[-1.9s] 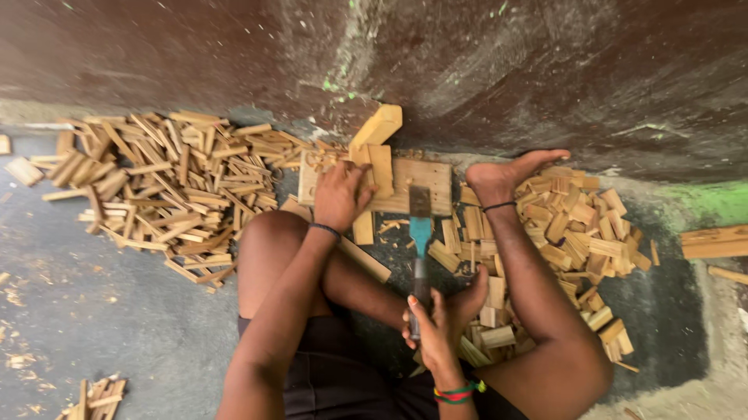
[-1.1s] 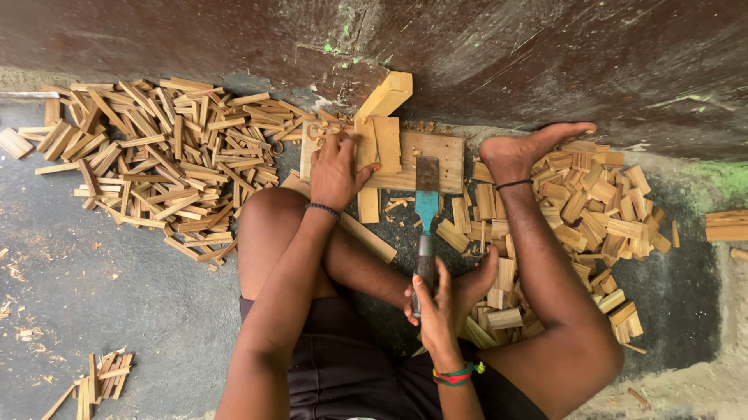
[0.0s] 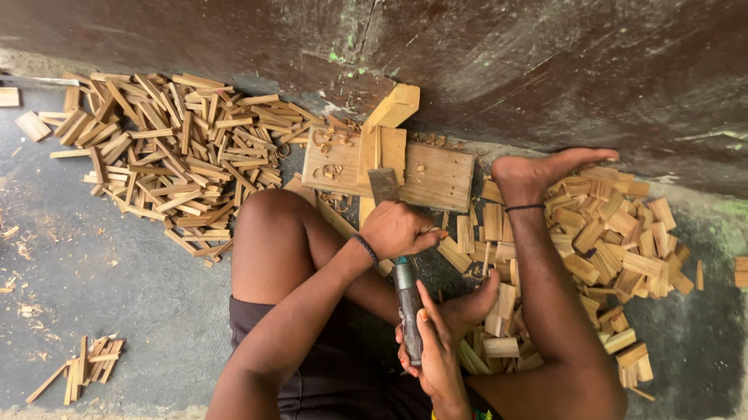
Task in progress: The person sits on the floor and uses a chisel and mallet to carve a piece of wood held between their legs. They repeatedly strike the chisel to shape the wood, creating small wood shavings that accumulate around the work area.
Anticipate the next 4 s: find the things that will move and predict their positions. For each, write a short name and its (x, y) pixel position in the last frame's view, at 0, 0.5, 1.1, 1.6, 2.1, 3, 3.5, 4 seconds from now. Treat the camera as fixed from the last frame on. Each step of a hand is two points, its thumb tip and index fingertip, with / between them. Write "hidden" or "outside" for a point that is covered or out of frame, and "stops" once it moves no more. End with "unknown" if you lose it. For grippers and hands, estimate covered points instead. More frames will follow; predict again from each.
wide chisel with teal blade: (401, 264) (398, 258) (391, 228) (394, 217) (397, 256) (378, 229) (397, 224) (390, 251)
left hand: (441, 235)/(420, 236) (435, 226)/(408, 232) (425, 199)/(407, 203) (439, 196)/(424, 191) (435, 233)/(410, 233) (417, 200)/(402, 200) (441, 206)/(425, 201) (426, 229)/(407, 226)
right hand: (423, 310)/(419, 283) (417, 304)/(416, 277) (406, 274)/(408, 247) (410, 261)/(411, 234) (411, 303)/(414, 272) (379, 272)/(394, 243) (409, 270)/(414, 242) (398, 300)/(407, 270)

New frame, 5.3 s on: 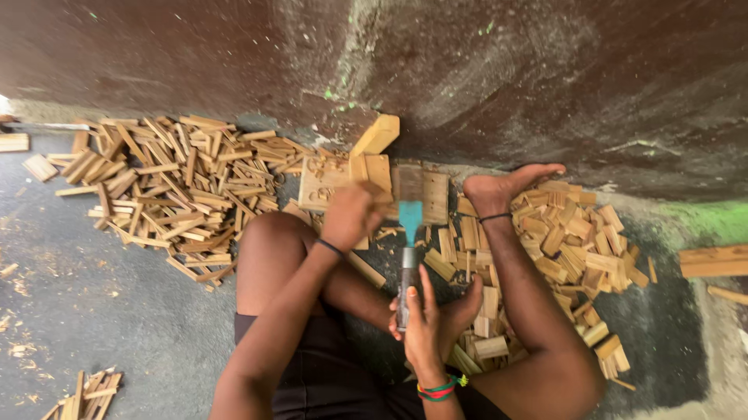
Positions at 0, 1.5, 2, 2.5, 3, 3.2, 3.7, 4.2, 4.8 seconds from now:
wide chisel with teal blade: (409, 250) (418, 267) (416, 267) (414, 268) (411, 262) (409, 261) (413, 257) (407, 254) (413, 258)
thin wooden strip: (365, 169) (310, 223) (223, 251) (198, 276) outside outside outside outside hidden
left hand: (385, 211)/(374, 195) (296, 232)/(299, 220) (216, 274)/(216, 261) (186, 299)/(183, 287) outside (47, 398)/(24, 399) (140, 187)/(133, 177) (160, 164)/(166, 161) (346, 191)/(352, 179)
right hand: (411, 290)/(421, 267) (408, 302)/(426, 281) (405, 302)/(423, 282) (405, 302)/(422, 281) (398, 299)/(418, 276) (397, 298)/(413, 277) (400, 292)/(407, 285) (393, 287)/(398, 285) (398, 289)/(405, 289)

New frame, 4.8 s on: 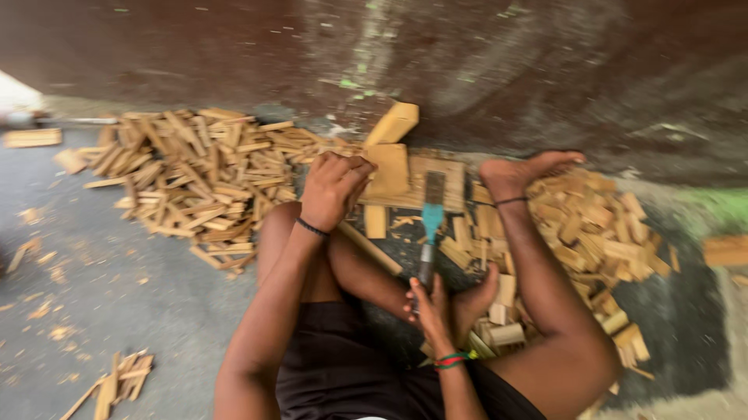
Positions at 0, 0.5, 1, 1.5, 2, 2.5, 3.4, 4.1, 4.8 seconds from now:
wide chisel with teal blade: (428, 249) (428, 247) (427, 248) (426, 249) (428, 251) (426, 249) (407, 267) stops
thin wooden strip: (363, 167) (388, 185) (390, 164) stops
left hand: (365, 178)/(371, 165) (400, 168)/(382, 164) (395, 145)/(377, 150) (384, 199)/(376, 161) (382, 199)/(371, 161) (391, 195)/(377, 156) (443, 254)/(424, 250) (443, 250)/(426, 247) (439, 245)/(423, 239)
right hand: (413, 279)/(420, 280) (411, 279)/(417, 273) (412, 279)/(418, 272) (411, 281)/(419, 274) (411, 281)/(417, 279) (409, 282)/(416, 279) (419, 309)/(420, 285) (423, 307)/(422, 285) (416, 308)/(419, 284)

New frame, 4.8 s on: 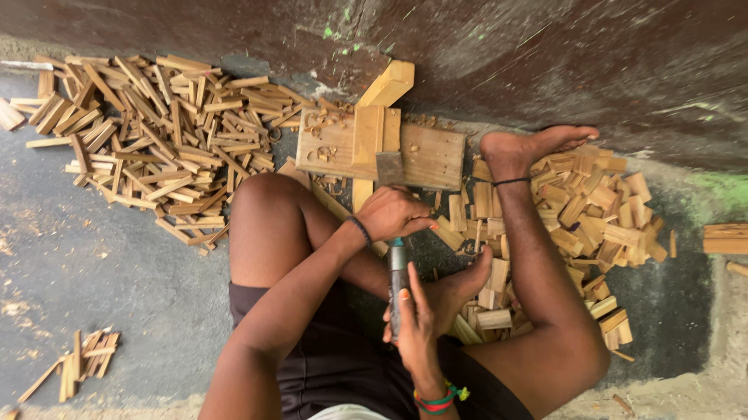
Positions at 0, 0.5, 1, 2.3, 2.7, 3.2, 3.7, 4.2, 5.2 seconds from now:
wide chisel with teal blade: (396, 247) (393, 245) (392, 199) (404, 245) (402, 244) (407, 244) (433, 251) (426, 250) (401, 246)
left hand: (433, 226)/(416, 219) (431, 226)/(411, 218) (426, 177)/(420, 174) (446, 230)/(430, 224) (441, 227)/(433, 220) (443, 216)/(432, 205) (389, 132)/(375, 136) (387, 128)/(370, 137) (447, 229)/(426, 223)
right hand: (405, 292)/(410, 265) (397, 289)/(406, 261) (390, 238)/(404, 213) (414, 288)/(420, 261) (411, 287)/(416, 260) (417, 291)/(424, 263) (438, 295)/(447, 271) (432, 293)/(440, 269) (412, 292)/(416, 266)

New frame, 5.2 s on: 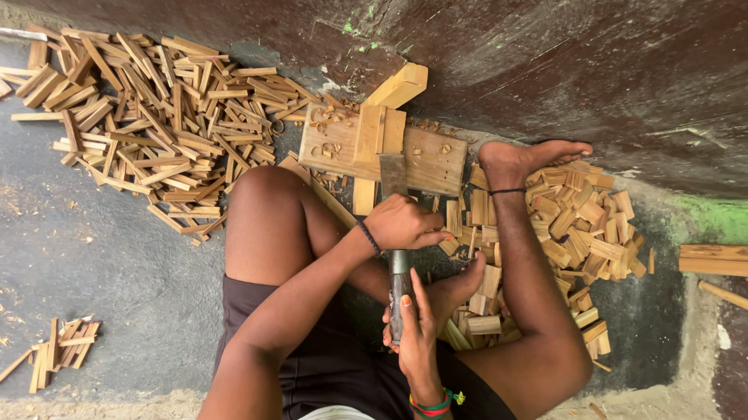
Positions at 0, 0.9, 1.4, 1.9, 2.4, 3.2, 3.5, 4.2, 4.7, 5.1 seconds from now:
wide chisel with teal blade: (399, 251) (385, 241) (389, 222) (389, 204) (401, 247) (391, 227) (392, 206) (393, 208) (391, 238) (391, 221)
left hand: (446, 237)/(425, 230) (433, 225)/(406, 216) (437, 208)/(410, 198) (439, 195)/(421, 177) (445, 233)/(424, 226) (434, 206)/(412, 205) (437, 185)/(414, 183) (441, 184)/(419, 185) (432, 213)/(407, 213) (432, 194)/(408, 196)
right hand: (406, 297)/(411, 271) (387, 287)/(398, 259) (387, 266)/(398, 240) (393, 245)/(399, 222) (406, 292)/(413, 265) (390, 273)/(404, 245) (390, 251)/(404, 224) (397, 252)/(406, 227) (392, 284)/(404, 256) (388, 270)/(403, 242)

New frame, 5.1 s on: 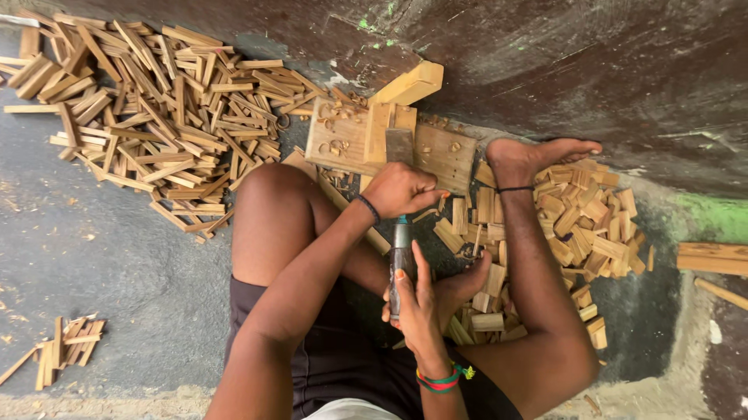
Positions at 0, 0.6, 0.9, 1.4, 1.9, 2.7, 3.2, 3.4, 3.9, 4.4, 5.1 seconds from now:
wide chisel with teal blade: (402, 224) (398, 203) (401, 183) (440, 214) (423, 237) (421, 233) (428, 242) (427, 250) (404, 250) (403, 247) (395, 242)
left hand: (444, 198)/(419, 199) (441, 179)/(417, 179) (447, 160)/(422, 158) (398, 181)/(391, 170) (395, 159)/(390, 131) (388, 154)/(381, 128) (395, 172)/(384, 114) (422, 182)/(407, 127) (441, 238)/(421, 228) (439, 233)/(418, 224) (434, 223)/(419, 214)
right hand: (400, 274)/(414, 245) (390, 249)/(405, 225) (392, 224)/(407, 201) (445, 248)/(444, 228) (407, 276)/(428, 254) (409, 273)/(428, 250) (419, 286)/(435, 263) (419, 299)/(440, 273) (407, 305)/(418, 274) (410, 301)/(418, 272) (387, 294)/(406, 262)

